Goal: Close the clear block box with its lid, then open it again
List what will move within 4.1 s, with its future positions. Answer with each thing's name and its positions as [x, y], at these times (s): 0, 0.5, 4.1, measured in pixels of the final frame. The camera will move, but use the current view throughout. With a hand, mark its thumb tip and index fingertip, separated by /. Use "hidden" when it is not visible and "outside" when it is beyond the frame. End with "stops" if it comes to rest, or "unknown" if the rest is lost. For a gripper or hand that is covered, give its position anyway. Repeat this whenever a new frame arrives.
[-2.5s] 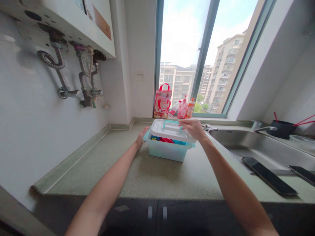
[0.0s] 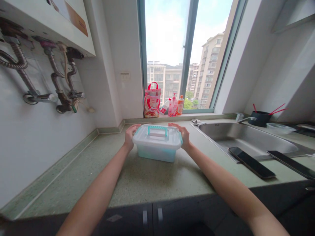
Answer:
clear plastic box of blocks: [157, 151] [156, 152] [190, 134]
clear lid with teal handle: [157, 136] [156, 137] [191, 124]
left hand: [137, 127]/[140, 126] [140, 133]/[144, 125] [164, 146]/[167, 147]
right hand: [179, 126]/[171, 125] [173, 132]/[168, 127] unknown

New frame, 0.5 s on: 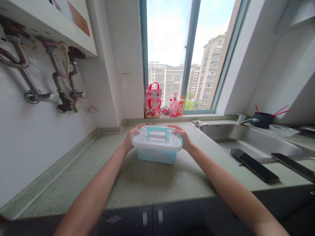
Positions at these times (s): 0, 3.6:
clear plastic box of blocks: [157, 152] [192, 134]
clear lid with teal handle: [157, 137] [192, 124]
left hand: [140, 133]/[145, 125] [165, 147]/[167, 147]

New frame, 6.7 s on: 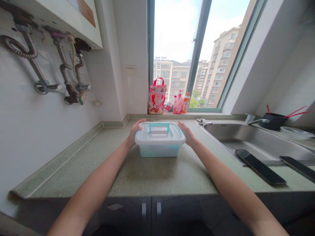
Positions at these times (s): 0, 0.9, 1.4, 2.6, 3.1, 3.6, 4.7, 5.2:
clear plastic box of blocks: [159, 148] [156, 147] [156, 147] [154, 142] stops
clear lid with teal handle: [159, 132] [157, 131] [156, 131] [152, 130] [176, 106] [199, 120] [182, 119] [184, 123]
right hand: [177, 122]/[172, 123] [176, 128]/[170, 121] [177, 131]/[171, 121] [163, 132]/[160, 127] [185, 117]/[184, 108] [193, 128]/[198, 121] [181, 123]/[184, 119] unknown

